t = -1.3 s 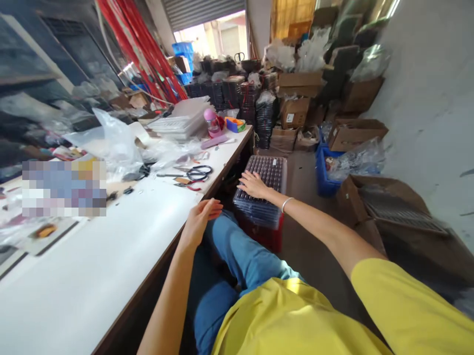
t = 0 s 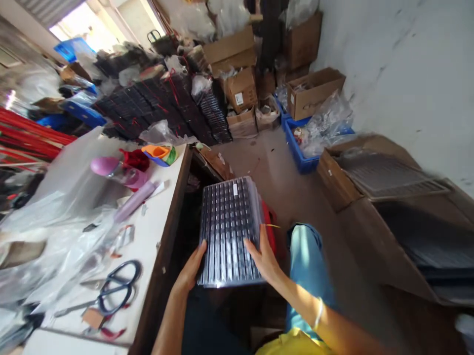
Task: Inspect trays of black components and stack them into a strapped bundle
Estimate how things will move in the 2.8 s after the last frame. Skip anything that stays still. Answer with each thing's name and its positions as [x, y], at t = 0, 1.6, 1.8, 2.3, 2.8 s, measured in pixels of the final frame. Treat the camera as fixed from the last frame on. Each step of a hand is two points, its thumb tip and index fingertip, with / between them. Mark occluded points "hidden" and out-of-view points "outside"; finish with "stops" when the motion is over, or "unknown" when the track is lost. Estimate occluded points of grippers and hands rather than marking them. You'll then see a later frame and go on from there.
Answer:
stack of clear trays of black components: [230, 232] [209, 247] [216, 250] stops
yellow strap: [272, 226] [214, 210] [214, 214] [215, 217] [209, 219]
left hand: [206, 240]/[213, 242] [195, 210]/[197, 207] [194, 211]/[195, 208] [200, 209]/[201, 215] [188, 203]/[199, 203]
right hand: [247, 238]/[261, 222] [212, 251]/[223, 225] [213, 252]/[223, 227] stops

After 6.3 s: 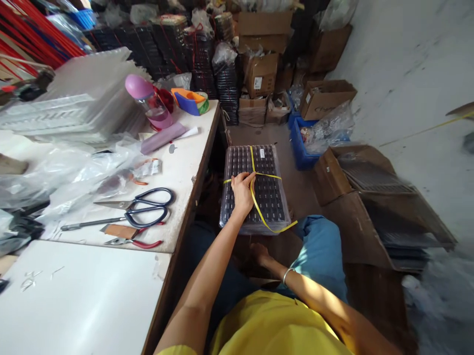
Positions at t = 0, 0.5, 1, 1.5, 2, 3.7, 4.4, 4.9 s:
yellow strap: [254, 177] [254, 176] [259, 176] [256, 181] [258, 182] [273, 180] [265, 179] [260, 192]
left hand: [253, 178]/[256, 174] [252, 178]/[256, 182] [257, 177]/[260, 185] [267, 207]/[271, 212] [266, 207]/[266, 219] [271, 176]/[268, 169] [266, 167]/[262, 173] [275, 213]/[274, 223]

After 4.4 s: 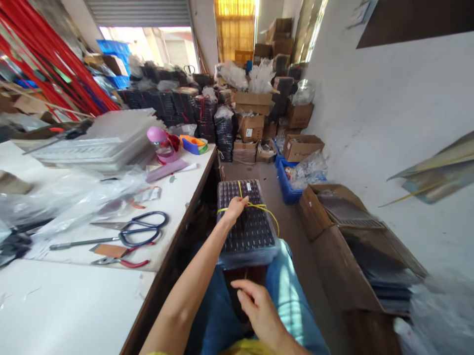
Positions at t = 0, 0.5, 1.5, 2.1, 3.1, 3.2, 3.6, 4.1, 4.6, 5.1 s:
yellow strap: [248, 205] [243, 215] [246, 216] stops
left hand: [250, 195]/[247, 201] [254, 233]/[254, 243] [257, 252]/[261, 259] [247, 243]/[253, 246] [250, 235]/[254, 238] [252, 234]/[256, 238] [251, 240]/[253, 241] [250, 232]/[252, 239] [249, 243]/[252, 245] [247, 249]/[249, 249]
right hand: [238, 289]/[230, 283] [255, 258]/[248, 249] [246, 266]/[245, 271] [254, 261]/[253, 270] [254, 274]/[246, 263] [244, 276]/[234, 262] [275, 258]/[270, 245] [253, 254]/[247, 260] [253, 250]/[249, 257] [257, 242]/[252, 246]

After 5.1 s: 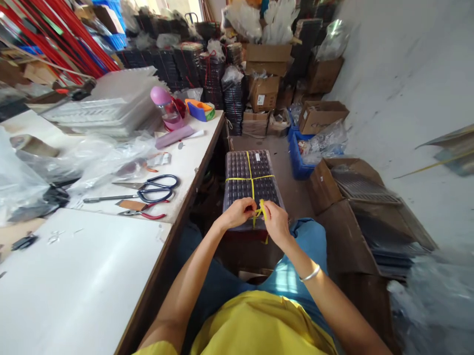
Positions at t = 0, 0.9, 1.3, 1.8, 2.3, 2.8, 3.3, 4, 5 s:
left hand: [253, 213]/[255, 213] [250, 210]/[258, 214] [249, 212]/[256, 210] [251, 210]/[252, 217] [244, 213]/[245, 217] [259, 217]/[261, 220] [245, 220]/[247, 218] [252, 220]/[250, 228] [259, 212]/[261, 217]
right hand: [263, 206]/[258, 210] [260, 216]/[258, 214] [255, 213]/[253, 220] [262, 216]/[264, 218] [264, 225]/[260, 226] [259, 233]/[253, 233] [259, 225]/[256, 222] [260, 215]/[260, 224] [268, 221]/[266, 228]

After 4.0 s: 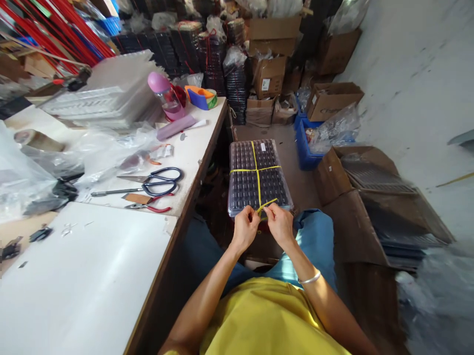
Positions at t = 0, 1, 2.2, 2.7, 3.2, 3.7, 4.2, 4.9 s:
left hand: [257, 213]/[255, 222] [265, 206]/[267, 210] [260, 209]/[266, 210] [260, 207]/[264, 207] [264, 208]/[265, 209] [259, 214]/[262, 221] [260, 207]/[261, 213] [258, 223]/[260, 225]
right hand: [266, 208]/[266, 217] [275, 214]/[273, 222] [266, 214]/[263, 214] [270, 207]/[263, 207] [268, 202]/[263, 206] [267, 195]/[262, 199] [265, 192]/[263, 195] [255, 194]/[249, 192]

